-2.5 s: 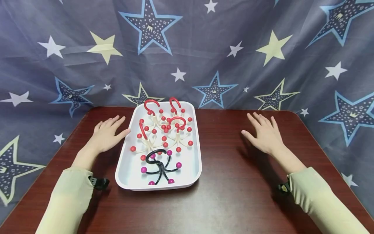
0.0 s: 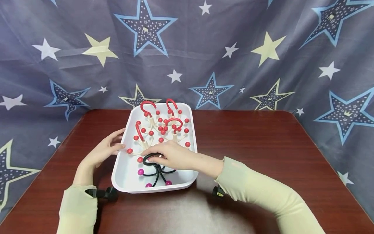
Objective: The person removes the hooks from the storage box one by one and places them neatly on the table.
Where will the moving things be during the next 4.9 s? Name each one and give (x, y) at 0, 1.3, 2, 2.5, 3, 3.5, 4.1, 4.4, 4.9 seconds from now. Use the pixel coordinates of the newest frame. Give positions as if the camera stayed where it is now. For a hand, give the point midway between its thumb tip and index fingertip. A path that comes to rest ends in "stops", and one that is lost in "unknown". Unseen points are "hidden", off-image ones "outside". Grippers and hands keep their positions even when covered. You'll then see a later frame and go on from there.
black hook with magenta balls: (158, 168) (182, 135) (210, 120) (216, 117) (219, 117) (220, 121) stops
right hand: (142, 159) (171, 119) (202, 103) (211, 99) (215, 101) (216, 105) (204, 100) (187, 106) (169, 118)

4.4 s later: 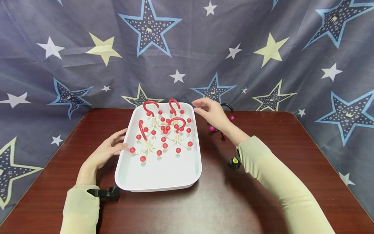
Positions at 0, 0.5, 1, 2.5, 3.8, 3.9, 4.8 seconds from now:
red and cream hook: (177, 135) (177, 135) (177, 135) (209, 110) (255, 108) (255, 108) (250, 120)
right hand: (190, 106) (172, 118) (170, 121) (209, 87) (255, 87) (254, 89) (251, 102)

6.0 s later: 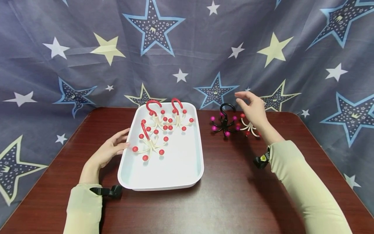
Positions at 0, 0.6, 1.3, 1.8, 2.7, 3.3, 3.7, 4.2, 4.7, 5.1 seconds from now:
red and cream hook: (149, 140) (149, 140) (149, 140) (149, 140) (149, 141) (152, 134) (165, 126) (191, 123) (213, 126) (222, 131)
right hand: (232, 97) (197, 104) (157, 115) (142, 125) (138, 125) (144, 116) (160, 109) (188, 104) (210, 108) (220, 113)

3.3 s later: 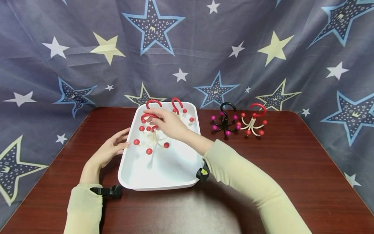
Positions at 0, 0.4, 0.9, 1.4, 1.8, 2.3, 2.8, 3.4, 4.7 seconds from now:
red and cream hook: (153, 134) (165, 126) (191, 123) (213, 125) (222, 130) (232, 133) (233, 136) stops
right hand: (145, 116) (160, 109) (189, 104) (210, 108) (220, 112) (230, 115) (230, 120) (224, 114) (175, 99)

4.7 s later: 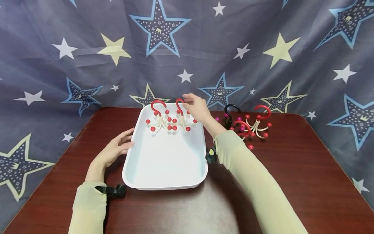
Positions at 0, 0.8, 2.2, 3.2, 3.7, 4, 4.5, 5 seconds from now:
red and cream hook: (182, 116) (183, 116) (192, 114) (237, 117) (262, 124) (272, 128) (273, 132) (276, 134)
right hand: (180, 100) (178, 99) (187, 94) (238, 90) (266, 96) (275, 101) (276, 110) (281, 114)

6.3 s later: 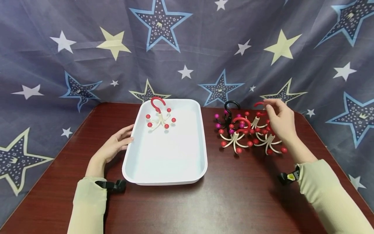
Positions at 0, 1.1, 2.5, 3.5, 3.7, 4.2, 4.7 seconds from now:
red and cream hook: (160, 114) (160, 114) (160, 115) (173, 115) (177, 116) (199, 125) (222, 134)
right hand: (261, 103) (181, 95) (156, 100) (169, 98) (174, 98) (197, 105) (223, 113)

